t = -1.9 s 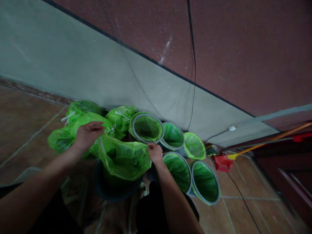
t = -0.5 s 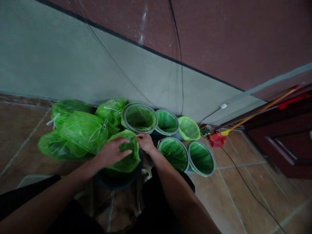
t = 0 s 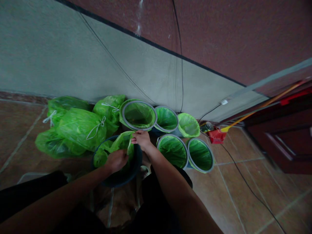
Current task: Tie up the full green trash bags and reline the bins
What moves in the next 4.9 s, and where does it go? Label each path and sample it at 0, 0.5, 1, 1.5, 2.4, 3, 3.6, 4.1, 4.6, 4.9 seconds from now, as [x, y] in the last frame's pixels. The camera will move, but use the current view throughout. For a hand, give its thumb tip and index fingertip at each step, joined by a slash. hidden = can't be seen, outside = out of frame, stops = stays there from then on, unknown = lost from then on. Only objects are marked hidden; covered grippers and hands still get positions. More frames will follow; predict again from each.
filled green drawstring trash bag: [117, 150] [118, 159] [109, 161] [111, 156] [106, 162] [113, 166] [114, 163] stops
left hand: [127, 156]/[127, 159] [121, 141]/[122, 143] [117, 128]/[117, 129] unknown
right hand: [131, 135]/[133, 134] [133, 129]/[133, 125] [118, 141]/[115, 147] [138, 126]/[136, 132] [113, 133]/[113, 138] [125, 122]/[122, 123] [120, 141]/[123, 139] [125, 147]/[129, 153] [124, 149]/[120, 148] [123, 148]/[120, 146]

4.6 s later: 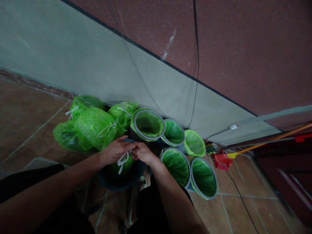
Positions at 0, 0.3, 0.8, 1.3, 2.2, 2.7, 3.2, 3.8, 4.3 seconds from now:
left hand: [131, 154]/[137, 150] [131, 148]/[130, 150] [126, 147]/[119, 150] [132, 139]/[129, 147] [135, 148]/[132, 154] [131, 147]/[131, 152] [132, 144]/[129, 152] [130, 140]/[129, 147] [129, 140]/[127, 147]
right hand: [131, 153]/[128, 151] [131, 151]/[129, 149] [140, 146]/[140, 150] [134, 140]/[136, 148] [134, 136]/[130, 141] [136, 146]/[132, 140] [129, 152]/[126, 148] [128, 148]/[127, 138] [129, 148]/[125, 147]

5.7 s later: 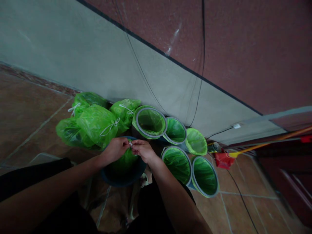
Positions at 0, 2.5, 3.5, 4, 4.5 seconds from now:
filled green drawstring trash bag: [124, 164] [98, 97] stops
left hand: [130, 145]/[127, 150] [63, 90]/[63, 91] unknown
right hand: [130, 148]/[131, 145] [113, 124]/[117, 122] [119, 169]/[122, 167] [122, 170]/[125, 169] [10, 223]/[42, 176]

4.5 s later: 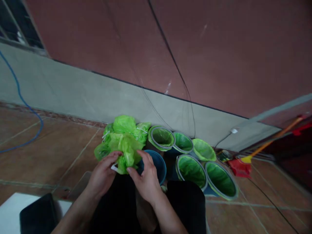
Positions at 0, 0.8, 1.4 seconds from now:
empty green trash bag: [127, 155] [162, 187] [178, 202]
left hand: [119, 156]/[120, 155] [113, 169]/[109, 161] [164, 191]/[161, 179]
right hand: [131, 168]/[135, 154] [193, 177]/[193, 176] [179, 181]/[175, 179]

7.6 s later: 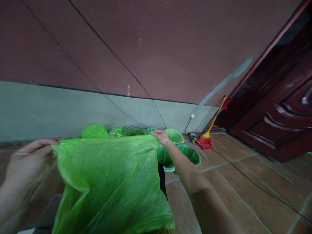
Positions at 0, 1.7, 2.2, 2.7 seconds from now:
empty green trash bag: [112, 185] [108, 172] [103, 177] [84, 177]
right hand: [150, 132]/[152, 135] [111, 151]/[111, 152] [108, 153]/[106, 150] unknown

